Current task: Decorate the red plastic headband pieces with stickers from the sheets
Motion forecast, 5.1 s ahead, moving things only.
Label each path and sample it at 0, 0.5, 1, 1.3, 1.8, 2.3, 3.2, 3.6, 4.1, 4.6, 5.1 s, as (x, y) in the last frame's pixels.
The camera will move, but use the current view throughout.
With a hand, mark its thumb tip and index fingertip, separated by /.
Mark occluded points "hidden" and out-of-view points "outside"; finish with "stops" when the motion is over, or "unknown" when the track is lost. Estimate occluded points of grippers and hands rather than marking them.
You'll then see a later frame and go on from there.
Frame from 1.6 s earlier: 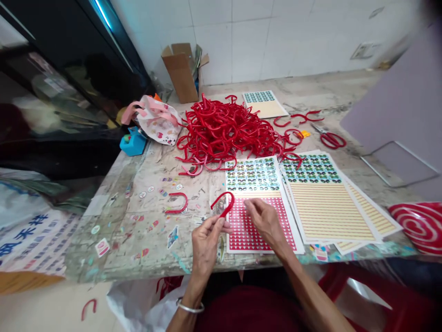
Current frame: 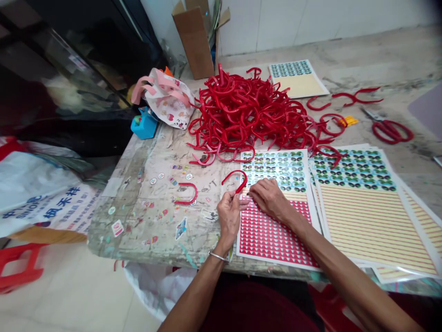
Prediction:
red U-shaped plastic headband piece: (242, 174) (244, 175) (246, 175) (248, 178) (257, 177) (248, 169) (255, 199) stops
small yellow-handled craft knife: hidden hidden hidden outside (276, 212) (268, 227) (271, 225) stops
red sticker strip with white hearts: hidden hidden (284, 190) outside (253, 220) (255, 204) (267, 199) (267, 198) stops
left hand: (240, 193)/(240, 195) (241, 194)/(242, 195) (242, 196)/(243, 195) (243, 197)/(246, 198) (240, 215)/(249, 214) (240, 203)/(243, 203) (257, 228)/(257, 227) (258, 226)/(259, 224) (258, 226)/(258, 225) (259, 226)/(261, 227) (259, 226)/(262, 226)
right hand: (252, 193)/(251, 194) (250, 195)/(251, 196) (289, 175)/(293, 176) outside (262, 219)/(271, 213) (266, 225)/(262, 214) (264, 213)/(267, 214) (263, 210)/(263, 212) stops

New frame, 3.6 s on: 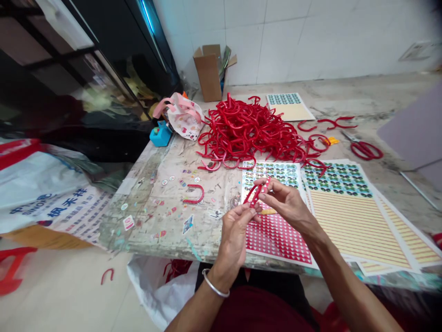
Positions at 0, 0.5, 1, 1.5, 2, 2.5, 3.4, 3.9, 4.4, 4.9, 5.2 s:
red U-shaped plastic headband piece: (256, 188) (256, 189) (256, 190) (257, 190) (256, 190) (257, 192) (258, 201) (261, 211) (258, 225) (258, 230) (260, 234)
red sticker strip with white hearts: (264, 187) (264, 187) (264, 188) (264, 187) (264, 190) (275, 181) (274, 190) (279, 200) (275, 209) (276, 222) (273, 225)
left hand: (258, 209)/(258, 208) (258, 210)/(258, 209) (258, 210)/(260, 211) (259, 210)/(261, 210) (254, 207)/(257, 213) (255, 209)/(258, 219) (255, 222)/(259, 224) (265, 229)/(268, 231) (264, 236)/(269, 238) (262, 240)/(268, 238) (260, 244)/(264, 240)
right hand: (262, 196)/(262, 199) (260, 196)/(262, 199) (260, 197)/(262, 199) (260, 197)/(262, 200) (256, 202)/(257, 198) (257, 202)/(266, 178) (267, 204)/(267, 189) (264, 222)/(266, 199) (265, 223)/(263, 206) (263, 234)/(261, 213) (266, 235)/(262, 218)

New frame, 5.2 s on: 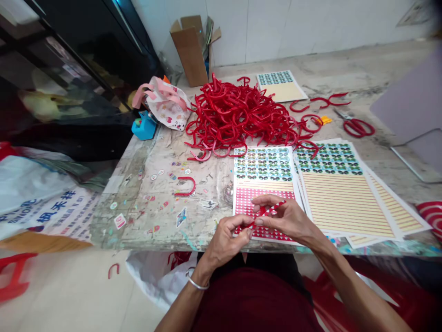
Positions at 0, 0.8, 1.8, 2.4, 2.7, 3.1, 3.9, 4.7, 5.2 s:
red U-shaped plastic headband piece: (251, 221) (255, 219) (252, 197) (258, 198) (257, 199) (255, 198) (256, 199) (255, 197) (256, 203)
red sticker strip with white hearts: (264, 211) (262, 217) (260, 198) (262, 195) (260, 198) (260, 199) (262, 202) (261, 197) (258, 203)
left hand: (252, 231)/(255, 227) (260, 225)/(265, 224) (255, 217)/(261, 210) (260, 221)/(268, 222) (255, 218)/(261, 220) (254, 219)/(259, 222) (257, 217)/(261, 217) (253, 216)/(261, 218) (254, 221)/(260, 224)
right hand: (256, 222)/(253, 205) (259, 216)/(254, 208) (260, 200)/(262, 205) (263, 194)/(265, 197) (263, 196)/(265, 198) (264, 197)/(266, 199) (267, 202)/(269, 201) (265, 193)/(267, 195) (259, 199)/(262, 201)

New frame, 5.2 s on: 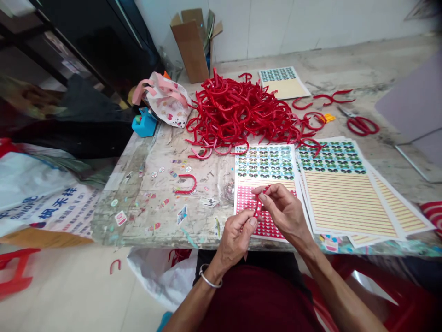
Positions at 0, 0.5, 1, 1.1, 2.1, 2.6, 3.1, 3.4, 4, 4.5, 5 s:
red U-shaped plastic headband piece: (258, 201) (257, 195) (252, 200) (252, 200) (177, 185) (172, 198) stops
red U-shaped plastic headband piece: (240, 152) (240, 152) (240, 152) (240, 152) (232, 145) (267, 155) (269, 183) (240, 170) stops
small yellow-handled craft knife: (259, 196) (259, 196) (259, 196) (259, 196) (259, 196) (259, 196) (259, 196) (259, 196) (247, 189) (242, 187) (247, 186)
left hand: (255, 220)/(262, 223) (255, 216)/(260, 221) (255, 226)/(259, 227) (254, 227)/(258, 228) (180, 189)/(181, 186) (228, 180)/(234, 173) (244, 198)/(252, 199) (232, 195)/(237, 198) (238, 188)/(241, 191) stops
right hand: (262, 197)/(265, 200) (260, 208)/(261, 189) (260, 206)/(259, 196) (262, 201)/(259, 200) (240, 150)/(238, 151) (284, 139)/(280, 145) (258, 168)/(257, 178) (263, 179)/(259, 178) (256, 189)/(253, 192) (248, 188)/(247, 190) (244, 190)/(246, 189)

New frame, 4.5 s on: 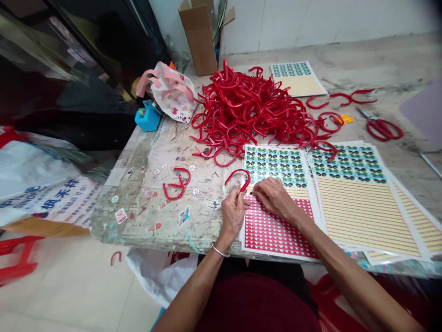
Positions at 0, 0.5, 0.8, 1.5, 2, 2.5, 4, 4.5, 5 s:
red U-shaped plastic headband piece: (245, 172) (247, 172) (247, 174) (249, 174) (255, 147) (245, 150) (257, 179) stops
small yellow-handled craft knife: (251, 193) (255, 192) (260, 190) (267, 182) (278, 171) (270, 210) (274, 217) stops
red sticker strip with white hearts: hidden hidden (251, 199) (314, 164) (274, 190) (256, 175) (268, 175) stops
left hand: (244, 193)/(247, 196) (245, 194)/(247, 196) (245, 194)/(248, 197) (246, 190)/(250, 193) (245, 176)/(254, 180) (243, 177)/(252, 177) (256, 198)/(261, 202) stops
right hand: (256, 193)/(254, 194) (252, 194)/(253, 193) (255, 191)/(260, 190) (313, 139)/(317, 137) (265, 175)/(273, 170) (267, 201)/(263, 199) (262, 185)/(263, 188) (265, 184)/(263, 185) (262, 187)/(264, 191)

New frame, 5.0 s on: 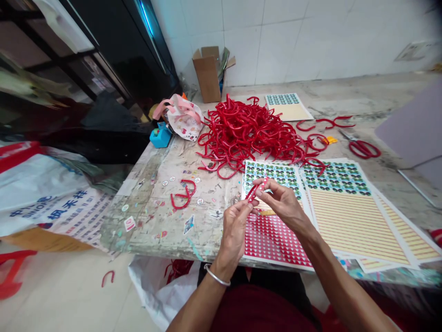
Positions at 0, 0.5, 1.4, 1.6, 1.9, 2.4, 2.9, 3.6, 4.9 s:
red U-shaped plastic headband piece: (254, 187) (254, 188) (255, 190) (255, 190) (257, 189) (255, 191) (256, 193) (254, 206) (259, 204)
red sticker strip with white hearts: (263, 185) (263, 186) (264, 186) (264, 186) (265, 186) (271, 187) (282, 186) (266, 192) (273, 226)
left hand: (254, 203)/(259, 204) (254, 204)/(259, 204) (258, 205)/(259, 204) (257, 205)/(260, 206) (254, 203)/(261, 203) (253, 205)/(262, 206) (253, 206)/(262, 210) (251, 215)/(258, 221) (261, 219)/(263, 232)
right hand: (258, 193)/(260, 196) (258, 193)/(260, 197) (257, 195)/(260, 196) (257, 197)/(259, 195) (256, 197)/(258, 196) (265, 193)/(260, 190) (266, 195)/(260, 195) (261, 200)/(257, 198) (269, 209)/(263, 203)

